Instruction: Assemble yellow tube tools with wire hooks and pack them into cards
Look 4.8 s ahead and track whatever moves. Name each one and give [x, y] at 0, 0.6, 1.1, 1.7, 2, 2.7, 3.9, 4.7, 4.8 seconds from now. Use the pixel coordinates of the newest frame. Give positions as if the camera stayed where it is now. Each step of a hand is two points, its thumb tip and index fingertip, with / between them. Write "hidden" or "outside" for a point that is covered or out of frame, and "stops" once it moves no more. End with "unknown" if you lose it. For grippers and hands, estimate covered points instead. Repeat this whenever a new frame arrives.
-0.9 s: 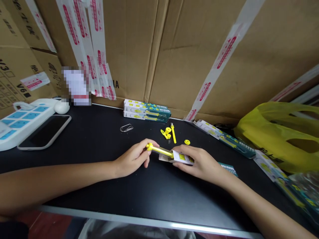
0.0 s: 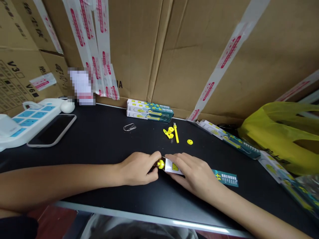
long white and teal box: [201, 173] [200, 171] [201, 167] [199, 168] [195, 166] [195, 166] [194, 165] [192, 164] [190, 163]
left hand: [156, 168]/[157, 166] [163, 162]/[162, 162] [163, 153]/[160, 154] [161, 160]/[160, 162] [161, 166]/[163, 148] [159, 158]/[158, 159] [160, 158]/[153, 160] [162, 167]/[158, 154] [162, 166]/[161, 154]
right hand: [171, 170]/[166, 158] [169, 166]/[165, 155] [172, 162]/[170, 152] [168, 167]/[169, 152] [170, 166]/[170, 157] [170, 165]/[171, 156] [170, 166]/[170, 156] [167, 169]/[168, 153] [178, 169]/[177, 148]

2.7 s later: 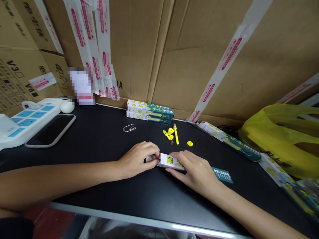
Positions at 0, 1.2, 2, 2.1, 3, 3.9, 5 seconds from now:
long white and teal box: [195, 169] [194, 168] [191, 167] [189, 166] [169, 132] [149, 100] [150, 99]
left hand: [158, 160]/[158, 161] [160, 161]/[153, 162] [161, 170]/[158, 156] [162, 169]/[160, 156] [146, 129]/[140, 119] [134, 101]/[131, 94] [158, 163]/[173, 158]
right hand: [170, 167]/[170, 158] [169, 169]/[170, 158] [167, 172]/[167, 155] [178, 171]/[177, 150] [191, 147]/[195, 139] [167, 104]/[169, 101] [171, 133]/[173, 135]

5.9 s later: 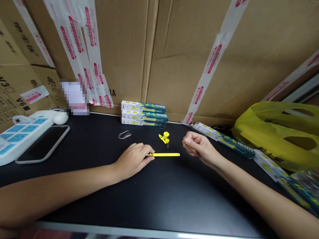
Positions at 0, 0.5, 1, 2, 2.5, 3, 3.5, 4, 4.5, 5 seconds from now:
yellow plastic rod: [164, 155] [165, 157] [160, 152] [156, 154] [156, 159] [159, 171] [159, 173] [159, 172] [158, 166] [153, 156]
small yellow round cap: [186, 145] [186, 145] [186, 145] [186, 145] [186, 145] [186, 145] [186, 145] [185, 146] [185, 147] [160, 145]
bent wire hook: [126, 135] [126, 135] [126, 135] [126, 135] [126, 135] [126, 135] [123, 138] [131, 142] stops
bent wire hook: [124, 134] [124, 134] [124, 134] [124, 134] [124, 134] [124, 134] [122, 136] [131, 140] stops
left hand: [153, 158]/[153, 155] [154, 159]/[155, 155] [154, 148]/[152, 144] [154, 157]/[154, 154] [153, 162]/[158, 160] [157, 173]/[158, 169] [156, 175]/[156, 172] [156, 175]/[157, 170] [155, 168]/[158, 164] [152, 158]/[151, 159]
right hand: [185, 139]/[190, 144] [169, 162]/[172, 165] [174, 152]/[170, 154] [167, 157]/[170, 164] [175, 146]/[174, 146] [153, 139]/[152, 138] [127, 138]/[126, 138] [146, 136]/[145, 136] [187, 149]/[183, 146] [159, 150]/[159, 147]

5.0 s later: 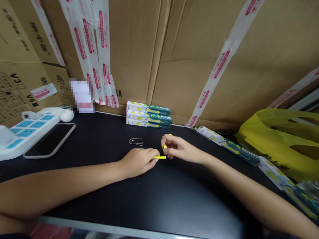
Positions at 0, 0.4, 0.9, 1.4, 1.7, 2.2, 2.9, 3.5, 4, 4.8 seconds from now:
yellow plastic rod: [157, 157] [150, 148] [150, 151] [150, 151] [150, 152] [150, 154] [158, 160] [160, 168] [161, 170] [159, 159]
small yellow round cap: [165, 147] [161, 144] [159, 147] [159, 148] [159, 151] [155, 154] hidden hidden hidden hidden
bent wire hook: [136, 141] [136, 141] [136, 141] [136, 141] [136, 141] [136, 141] [136, 141] [136, 141] [136, 140] [142, 135]
left hand: [156, 159]/[156, 159] [153, 149]/[153, 151] [155, 152]/[154, 153] [156, 152]/[155, 153] [155, 153]/[154, 153] [157, 158]/[157, 154] [158, 162]/[157, 161] [158, 170]/[158, 169] [159, 172]/[159, 170] [157, 161]/[157, 160]
right hand: [164, 151]/[164, 149] [160, 145]/[165, 146] [158, 151]/[163, 149] [159, 151]/[162, 148] [159, 148]/[162, 151] [156, 152]/[160, 161] [162, 147]/[166, 160] [143, 147]/[141, 144] [140, 143]/[140, 143] [156, 156]/[153, 154]

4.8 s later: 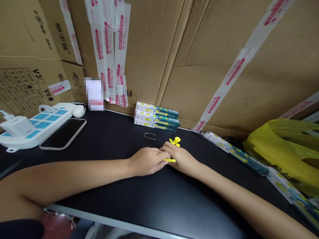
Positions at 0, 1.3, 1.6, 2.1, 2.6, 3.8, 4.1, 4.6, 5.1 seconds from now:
yellow plastic rod: [167, 160] [162, 158] [162, 158] [161, 156] [163, 152] [153, 162] stops
left hand: [165, 162]/[166, 161] [163, 162]/[159, 161] [164, 163]/[160, 160] [162, 157]/[157, 159] [164, 155]/[162, 156] [166, 158]/[162, 162] [165, 159]/[162, 164] [166, 159]/[163, 164] [166, 160]/[165, 165]
right hand: [163, 157]/[160, 155] [174, 166]/[171, 163] [174, 164]/[174, 164] [168, 159]/[171, 161] [170, 154]/[172, 161] [167, 157]/[167, 158] [166, 160]/[168, 163] [168, 157]/[170, 162] [168, 155]/[173, 161]

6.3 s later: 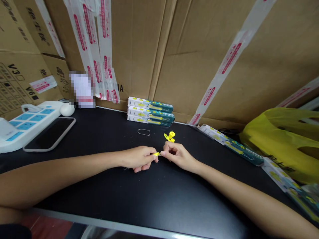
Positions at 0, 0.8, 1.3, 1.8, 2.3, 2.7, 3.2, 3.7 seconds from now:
left hand: [157, 157]/[157, 163] [159, 155]/[155, 160] [160, 154]/[158, 161] [159, 154]/[158, 160] [159, 152]/[155, 154] [161, 151]/[156, 154] [161, 152]/[156, 156] [158, 154]/[154, 156]
right hand: [161, 153]/[169, 157] [160, 155]/[165, 157] [160, 151]/[163, 159] [159, 150]/[161, 158] [159, 149]/[164, 157] [160, 148]/[165, 156] [159, 149]/[165, 156] [161, 151]/[165, 154]

